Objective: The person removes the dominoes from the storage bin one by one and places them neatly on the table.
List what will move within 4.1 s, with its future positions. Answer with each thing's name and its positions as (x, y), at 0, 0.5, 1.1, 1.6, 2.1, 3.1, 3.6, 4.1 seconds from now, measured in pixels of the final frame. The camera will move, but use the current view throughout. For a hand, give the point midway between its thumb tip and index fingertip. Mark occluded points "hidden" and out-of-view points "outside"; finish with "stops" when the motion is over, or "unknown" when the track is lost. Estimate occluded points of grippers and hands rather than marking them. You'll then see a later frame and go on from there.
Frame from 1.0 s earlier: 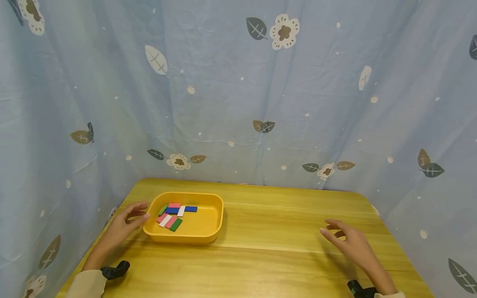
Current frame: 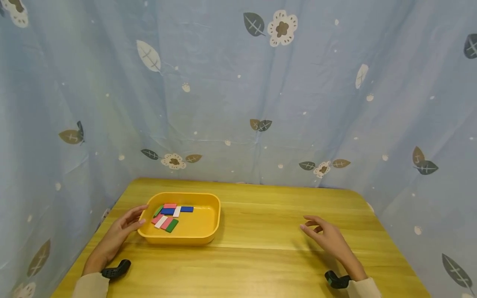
right hand: (301, 222) (283, 216) (260, 208) (233, 205) (204, 205) (181, 216) (182, 213) (186, 217)

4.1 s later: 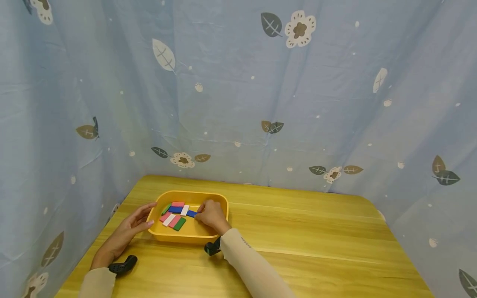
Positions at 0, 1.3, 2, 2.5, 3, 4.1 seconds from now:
blue domino: (192, 214) (191, 218) (193, 212) (200, 207) (217, 203) (258, 208)
right hand: (194, 217) (188, 221) (191, 215) (196, 208) (214, 205) (255, 209)

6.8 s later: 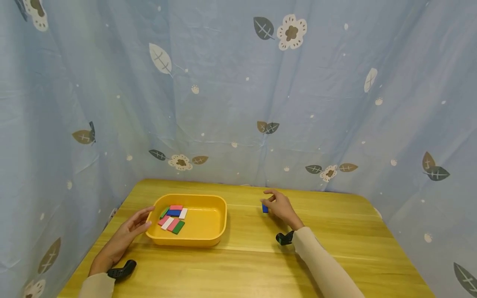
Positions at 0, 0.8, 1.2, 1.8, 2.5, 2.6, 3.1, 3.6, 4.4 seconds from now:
right hand: (260, 196) (224, 189) (209, 196) (190, 204) (181, 212) stops

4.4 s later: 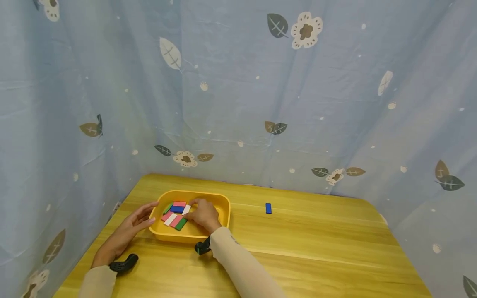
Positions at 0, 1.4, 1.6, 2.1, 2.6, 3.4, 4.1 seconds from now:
white domino: (186, 209) (186, 207) (186, 203) (198, 199) (220, 194) (252, 194) (273, 202)
right hand: (183, 211) (183, 209) (184, 206) (196, 200) (217, 196) (251, 196) (270, 203)

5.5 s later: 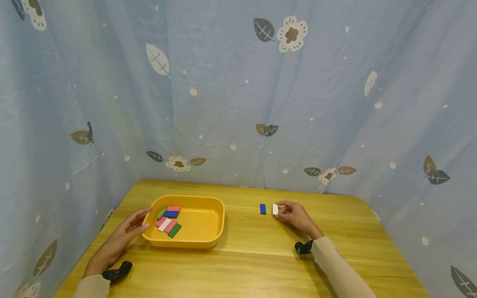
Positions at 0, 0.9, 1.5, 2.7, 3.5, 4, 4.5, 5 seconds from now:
right hand: (274, 210) (272, 210) (268, 204) (216, 203) (190, 212) (178, 220) (172, 227) (171, 230)

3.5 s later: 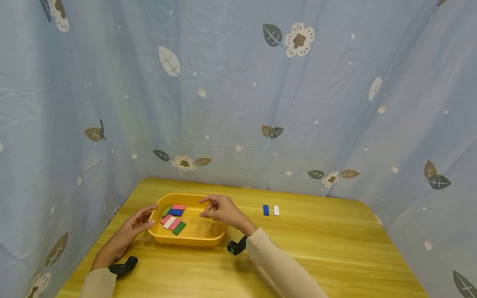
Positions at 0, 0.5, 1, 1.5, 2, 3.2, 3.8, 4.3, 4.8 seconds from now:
green domino: (180, 228) (180, 228) (180, 228) (179, 229) (178, 233) (188, 230) (188, 226) (199, 213) (224, 203)
right hand: (196, 210) (184, 218) (178, 225) (176, 227) (180, 233) (185, 232) (185, 230) (197, 215) (221, 205)

